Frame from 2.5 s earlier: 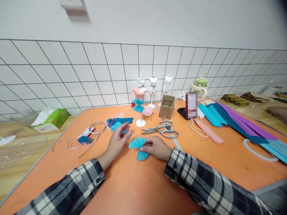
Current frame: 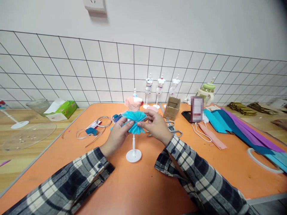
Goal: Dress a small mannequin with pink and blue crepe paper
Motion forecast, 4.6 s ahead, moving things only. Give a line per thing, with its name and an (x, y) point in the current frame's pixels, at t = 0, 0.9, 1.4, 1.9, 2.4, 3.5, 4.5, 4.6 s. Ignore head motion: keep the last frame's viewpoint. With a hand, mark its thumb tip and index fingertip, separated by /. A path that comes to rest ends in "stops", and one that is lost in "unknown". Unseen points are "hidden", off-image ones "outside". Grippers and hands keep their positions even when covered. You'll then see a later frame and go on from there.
left hand: (134, 121)/(137, 117) (134, 122)/(136, 118) (131, 120)/(133, 119) (132, 121)/(134, 119) (134, 122)/(136, 117) (134, 123)/(135, 119) (132, 129)/(135, 123) (135, 131)/(137, 124)

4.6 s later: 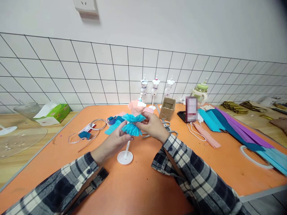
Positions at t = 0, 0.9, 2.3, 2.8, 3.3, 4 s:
small mannequin dressed in pink and blue paper: (133, 125) (133, 128) (128, 127) (130, 127) (128, 125) (125, 125)
pleated blue crepe paper bow: (133, 124) (133, 127) (129, 125) (130, 124) (130, 124) (128, 129)
left hand: (130, 133)/(132, 126) (137, 129)/(134, 128) (131, 127)/(130, 128) (129, 128)/(129, 124) (130, 124)/(129, 124) (126, 121)/(128, 124)
right hand: (133, 125)/(137, 122) (140, 116)/(155, 93) (141, 116)/(142, 113) (141, 116)/(142, 110) (132, 124)/(136, 124) (130, 132)/(131, 130)

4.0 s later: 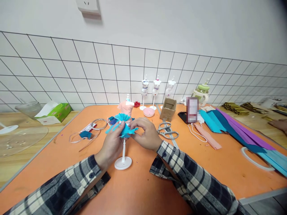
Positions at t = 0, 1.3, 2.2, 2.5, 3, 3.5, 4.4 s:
pleated blue crepe paper bow: (128, 130) (131, 131) (128, 128) (126, 127) (136, 123) (128, 133) (132, 124)
left hand: (127, 121)/(129, 124) (137, 132)/(133, 126) (133, 128)/(130, 124) (132, 127)/(129, 126) (125, 122)/(126, 123) unknown
right hand: (131, 132)/(131, 130) (139, 137)/(134, 122) (136, 119)/(138, 119) (130, 129)/(133, 129) (137, 122)/(138, 121) (128, 136)/(129, 130) (131, 131)/(134, 126)

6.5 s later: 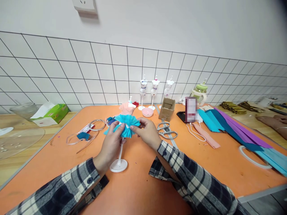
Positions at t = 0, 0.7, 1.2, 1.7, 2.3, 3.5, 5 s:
small mannequin dressed in pink and blue paper: (125, 128) (121, 112) (124, 113) (126, 113) stops
pleated blue crepe paper bow: (128, 125) (134, 139) (133, 145) (134, 146) (133, 144) (127, 156) (126, 139)
left hand: (125, 123)/(123, 123) (131, 116)/(128, 112) (136, 122)/(132, 119) (128, 123)/(123, 115) (136, 142)/(138, 147) (128, 136)/(137, 144) (125, 133)/(129, 139)
right hand: (130, 127)/(133, 126) (133, 140)/(135, 139) (131, 147)/(135, 145) (132, 147)/(136, 145) (131, 146)/(137, 144) (135, 148)/(132, 148) (163, 140)/(159, 132)

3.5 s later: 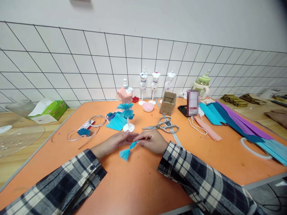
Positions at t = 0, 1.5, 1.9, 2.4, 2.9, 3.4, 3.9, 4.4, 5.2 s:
pleated blue crepe paper bow: (128, 150) (127, 134) (124, 130) (126, 132) (126, 132) (126, 134) (127, 135) (126, 135) (138, 144)
large metal scissors: (160, 127) (159, 127) (145, 131) (143, 135) (142, 135) (142, 134) (143, 133) (158, 124) (158, 122)
left hand: (129, 131)/(138, 139) (126, 128)/(130, 134) (120, 124)/(125, 130) (125, 129)/(128, 132) (126, 131)/(129, 134) (126, 130)/(129, 135) (127, 129)/(130, 134) (124, 126)/(133, 131) (139, 141)/(139, 128)
right hand: (136, 142)/(133, 142) (164, 134)/(160, 126) (144, 147)/(147, 135) (141, 151)/(144, 139) (139, 152)/(143, 140) (138, 151)/(143, 140) (139, 149)/(144, 138) (158, 131)/(158, 124) (151, 132)/(147, 125)

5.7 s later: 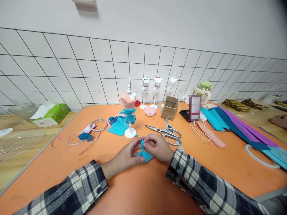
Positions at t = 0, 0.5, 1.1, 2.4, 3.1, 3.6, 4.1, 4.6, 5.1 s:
pleated blue crepe paper bow: (144, 152) (142, 151) (142, 151) (143, 150) (140, 153) (140, 141) (143, 146) (141, 143) (142, 147)
left hand: (145, 159)/(148, 141) (142, 143)/(141, 142) (142, 143)/(141, 143) (143, 146)/(145, 147) (140, 143)/(139, 143) (138, 140)/(139, 141) (142, 148)/(141, 136) (142, 144)/(143, 143) (144, 148)/(145, 149)
right hand: (144, 146)/(144, 146) (144, 145)/(145, 146) (142, 144)/(143, 140) (144, 143)/(144, 142) (142, 145)/(143, 145) (143, 144)/(144, 138) (141, 147)/(144, 147) (141, 149)/(143, 142) (143, 145)/(142, 140)

